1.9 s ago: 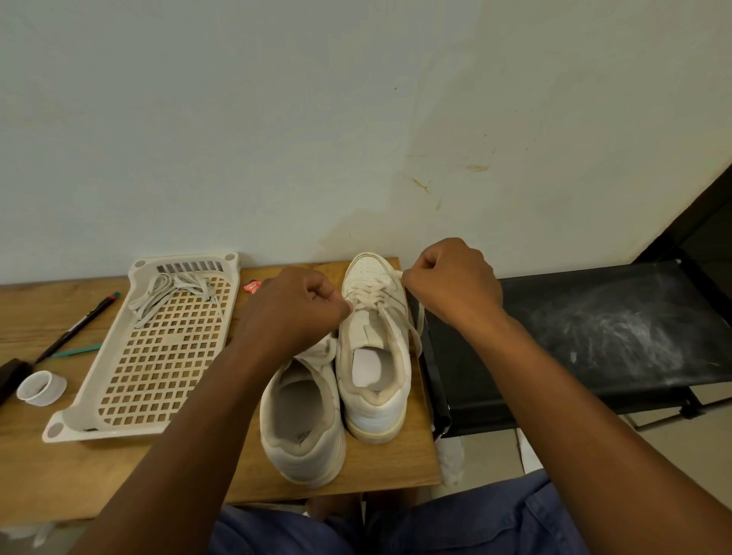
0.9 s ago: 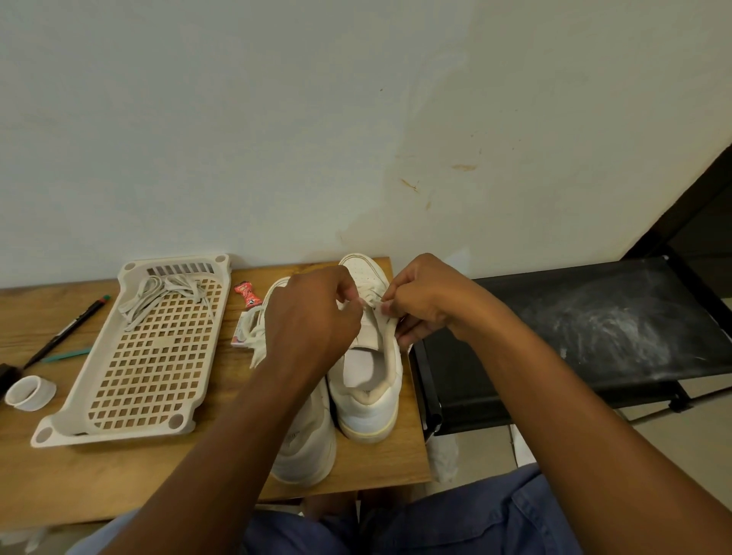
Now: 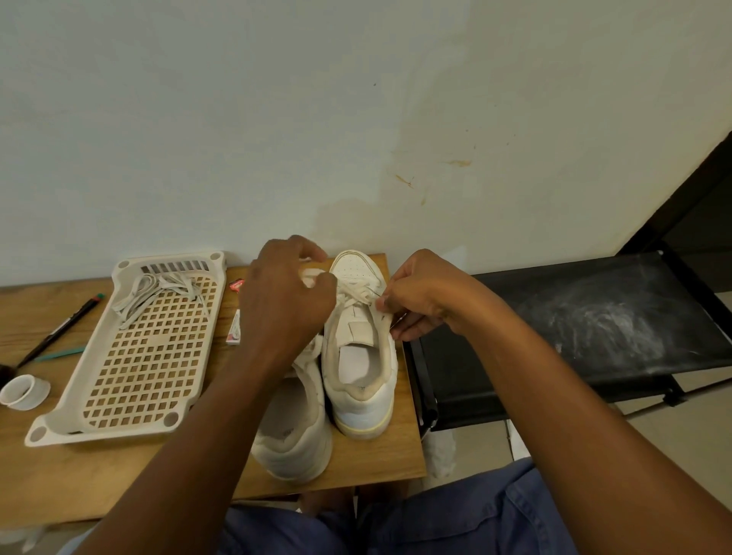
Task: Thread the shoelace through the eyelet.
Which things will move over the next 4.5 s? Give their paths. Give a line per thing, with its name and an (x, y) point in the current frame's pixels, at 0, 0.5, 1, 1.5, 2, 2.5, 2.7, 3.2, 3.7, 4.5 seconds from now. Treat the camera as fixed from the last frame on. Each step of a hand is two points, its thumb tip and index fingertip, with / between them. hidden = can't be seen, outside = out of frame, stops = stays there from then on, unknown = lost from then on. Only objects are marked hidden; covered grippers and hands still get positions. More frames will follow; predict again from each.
white shoelace: (352, 294) (345, 287) (364, 297) (362, 300) (360, 289) (348, 295) (363, 299) (360, 299) (348, 294) (332, 298)
left hand: (336, 276)/(332, 263) (309, 260)/(306, 254) (348, 289)/(343, 289) (368, 304)/(356, 296) (357, 291)/(351, 281) (318, 261)/(313, 256) (367, 311)/(359, 296) (362, 312)/(353, 292) (317, 288)/(347, 277) (276, 273)/(297, 266)

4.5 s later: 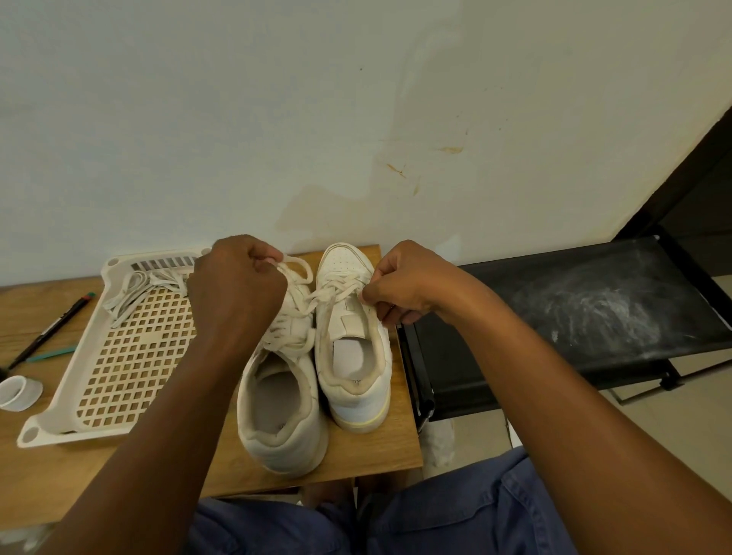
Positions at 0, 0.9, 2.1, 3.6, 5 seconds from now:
white shoelace: (324, 291) (330, 291) (340, 280) (329, 288) (356, 291)
left hand: (265, 267)/(286, 259) (315, 293)/(297, 311) (317, 292)/(299, 315) (318, 289)/(304, 315) (354, 292)/(352, 281)
right hand: (363, 298)/(369, 300) (355, 280)/(350, 281) (361, 256)/(360, 265) (327, 290)/(334, 292) (367, 299)/(373, 298)

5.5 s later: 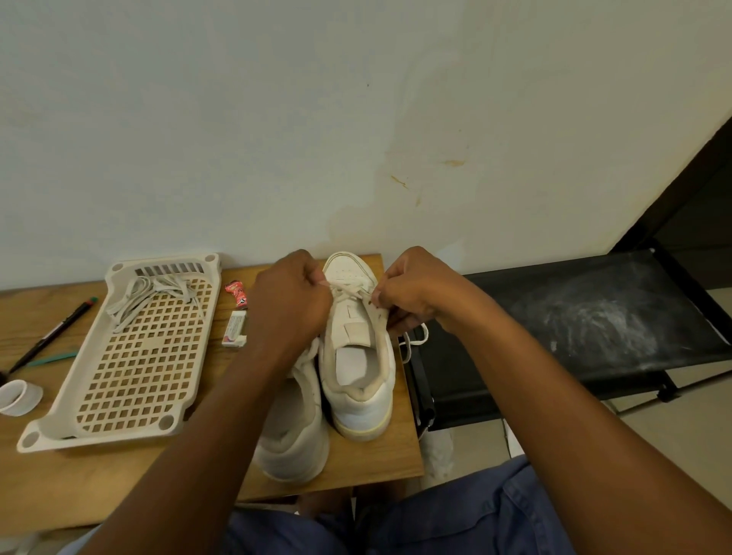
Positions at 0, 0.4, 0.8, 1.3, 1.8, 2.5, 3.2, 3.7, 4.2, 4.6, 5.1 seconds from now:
white shoelace: (352, 293) (359, 297) (358, 294) (344, 291) (343, 288) (359, 297) (340, 284) (358, 299) (331, 285) (311, 286) (347, 294)
left hand: (324, 286)/(329, 279) (344, 290)/(345, 294) (347, 277)/(343, 265) (320, 263)/(321, 255) (307, 267)/(311, 260) (356, 311)/(349, 302) (290, 254)/(287, 243) (351, 309)/(346, 298) (292, 246)/(298, 247) (259, 238)/(265, 241) (353, 284)/(315, 308)
right hand: (378, 306)/(378, 303) (376, 301)/(375, 299) (377, 298)/(377, 299) (377, 298)/(376, 298) (377, 296)/(375, 295) (373, 297)/(372, 293) (376, 298)/(374, 296) (371, 298)/(371, 300) (375, 298)/(374, 294) (374, 298)/(375, 297) (354, 285)/(354, 287)

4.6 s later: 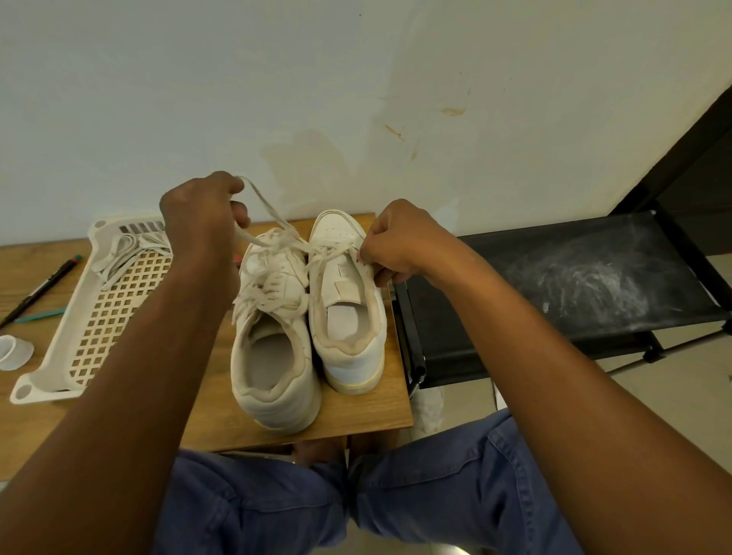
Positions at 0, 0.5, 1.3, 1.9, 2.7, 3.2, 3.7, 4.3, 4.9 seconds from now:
white shoelace: (301, 241) (338, 250) (340, 244) (339, 238) (345, 248) (344, 233) (336, 241) (323, 255) (365, 238)
left hand: (245, 188)/(251, 193) (344, 239)/(305, 264) (312, 254)/(314, 249) (310, 248)/(315, 242) (310, 252)/(323, 246) (312, 245)/(321, 244) (313, 243)/(320, 243) (307, 248)/(320, 245) (310, 248)/(310, 258)
right hand: (367, 255)/(367, 254) (346, 241)/(346, 243) (361, 229)/(359, 229) (361, 214)/(354, 219) (367, 214)/(361, 193) (370, 210)/(361, 207) (353, 222)/(345, 230) (323, 258)/(323, 254) (407, 208)/(406, 216)

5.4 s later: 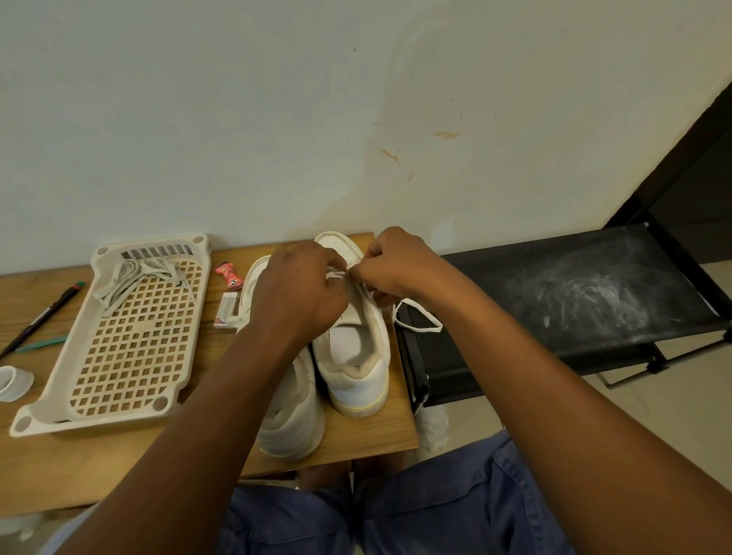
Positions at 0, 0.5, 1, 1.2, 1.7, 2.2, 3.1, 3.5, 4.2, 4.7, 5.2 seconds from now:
white shoelace: (347, 275) (349, 269) (350, 273) (351, 270) (353, 273) (350, 268) (351, 272) (317, 268) (310, 269) (333, 262) (344, 260)
left hand: (339, 277)/(345, 264) (324, 258)/(314, 258) (336, 276)/(337, 265) (318, 261)/(323, 257) (348, 275)/(340, 274) (345, 266)/(338, 257) (337, 276)/(338, 274) (267, 206)/(265, 199) (281, 205)/(287, 203) (330, 240)/(301, 270) (319, 273)/(306, 287)
right hand: (351, 275)/(363, 274) (368, 271)/(369, 267) (368, 269)/(368, 264) (370, 268)/(370, 265) (371, 273)/(369, 265) (371, 274)/(367, 265) (364, 270)/(365, 263) (370, 271)/(368, 266) (364, 270)/(367, 267) (340, 275)/(326, 264) (374, 246)/(366, 246)

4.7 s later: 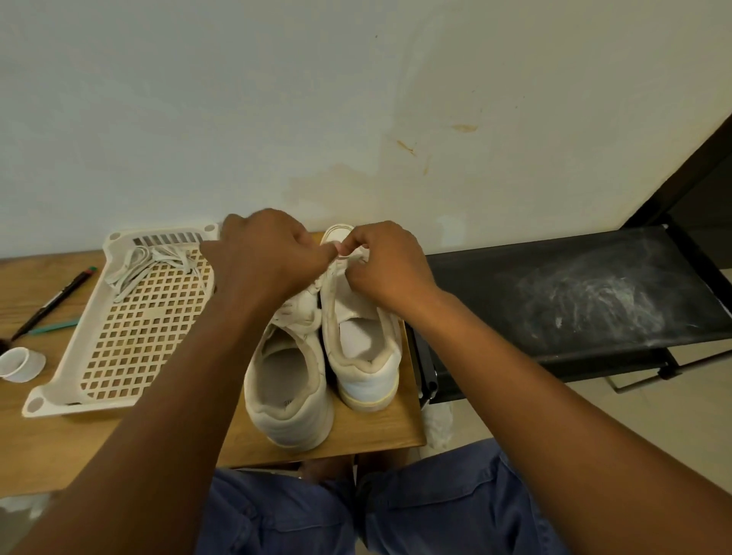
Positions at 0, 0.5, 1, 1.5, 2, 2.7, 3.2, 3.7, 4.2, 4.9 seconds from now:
white shoelace: (345, 254) (356, 253) (347, 251) (335, 270) (334, 270) (332, 269) (337, 252) (325, 261) (325, 260) (325, 266)
left hand: (344, 232)/(313, 262) (332, 265)/(317, 279) (336, 262)/(316, 278) (322, 266)/(311, 282) (323, 265)/(308, 280) (324, 267)/(304, 281) (319, 250)/(327, 240) (267, 208)/(268, 218) (265, 195)/(271, 204) (311, 225)/(321, 218)
right hand: (352, 268)/(338, 256) (387, 240)/(379, 239) (366, 229)/(354, 235) (343, 260)/(341, 261) (339, 268)/(338, 264) (339, 262)/(340, 262) (370, 243)/(360, 244) (377, 246)/(372, 249) (374, 243)/(370, 248) (367, 249)/(365, 253)

